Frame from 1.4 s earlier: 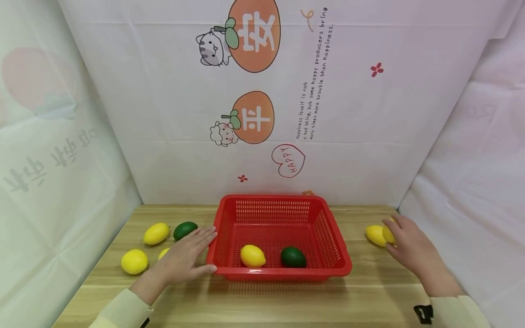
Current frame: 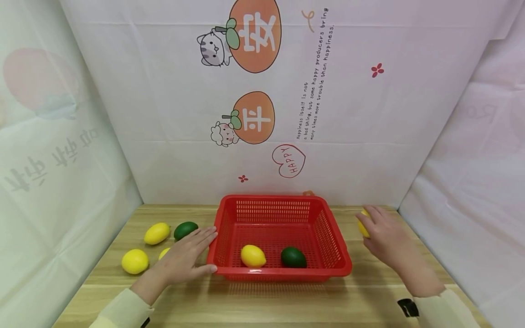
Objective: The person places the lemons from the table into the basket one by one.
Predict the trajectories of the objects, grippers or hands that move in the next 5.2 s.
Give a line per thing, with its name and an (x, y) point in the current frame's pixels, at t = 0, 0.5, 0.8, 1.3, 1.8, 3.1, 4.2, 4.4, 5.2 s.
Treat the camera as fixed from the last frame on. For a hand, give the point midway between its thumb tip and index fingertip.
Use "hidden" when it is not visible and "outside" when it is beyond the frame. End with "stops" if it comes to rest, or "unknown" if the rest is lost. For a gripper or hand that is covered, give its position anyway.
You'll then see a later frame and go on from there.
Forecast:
yellow lemon: (366, 224) (353, 221) (343, 222) (330, 223) (320, 226) (312, 237) (304, 239) (310, 240) (310, 240)
right hand: (368, 225) (354, 223) (341, 222) (329, 225) (318, 231) (311, 241) (313, 239) (314, 238) (325, 229)

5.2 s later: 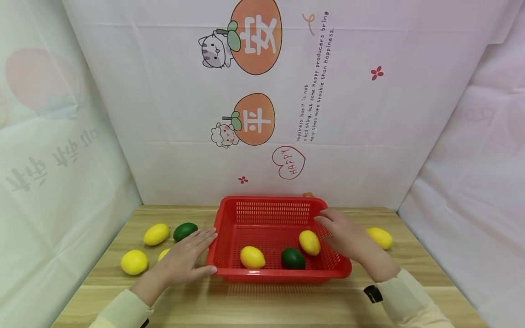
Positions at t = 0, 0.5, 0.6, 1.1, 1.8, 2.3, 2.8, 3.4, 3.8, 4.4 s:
right hand: (325, 230) (336, 225) (341, 225) (359, 224) (371, 225) (374, 231) (376, 232) stops

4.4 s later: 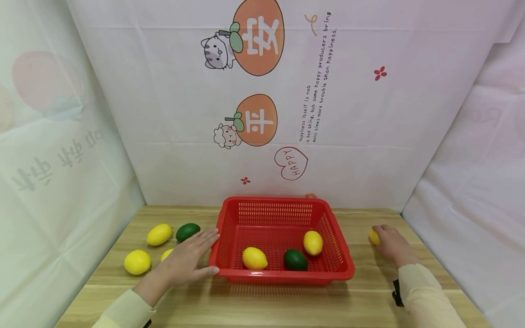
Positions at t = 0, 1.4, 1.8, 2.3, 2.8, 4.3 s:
yellow lemon: (378, 237) (377, 235) (376, 233) (372, 228) (369, 224) (347, 212)
right hand: (380, 237) (381, 235) (381, 231) (377, 226) (373, 224) (352, 215)

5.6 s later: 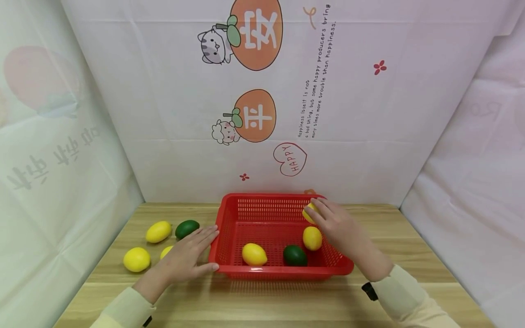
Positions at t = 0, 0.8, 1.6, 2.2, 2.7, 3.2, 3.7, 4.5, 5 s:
yellow lemon: (313, 213) (293, 219) (280, 227) (276, 232) (274, 233) (273, 235) (268, 238) (246, 221) (246, 221)
right hand: (316, 218) (295, 225) (282, 233) (276, 236) (275, 238) (274, 240) (275, 241) (280, 241) (285, 239)

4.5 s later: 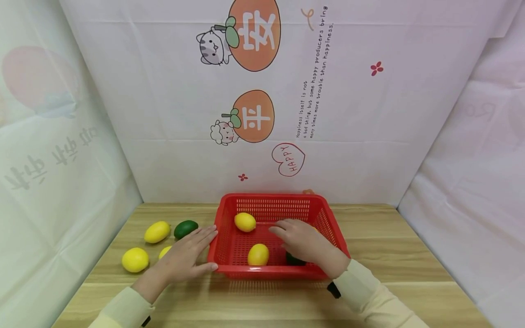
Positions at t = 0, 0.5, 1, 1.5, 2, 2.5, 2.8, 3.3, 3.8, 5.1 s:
right hand: (279, 240) (284, 239) (293, 236) (305, 236) (315, 240) (325, 246) (329, 250) (335, 256) (339, 254) (341, 255)

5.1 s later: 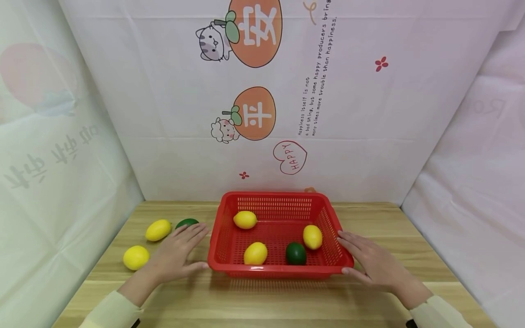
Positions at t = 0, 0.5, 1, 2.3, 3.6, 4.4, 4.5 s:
left hand: (214, 246) (201, 246) (189, 250) (189, 256) stops

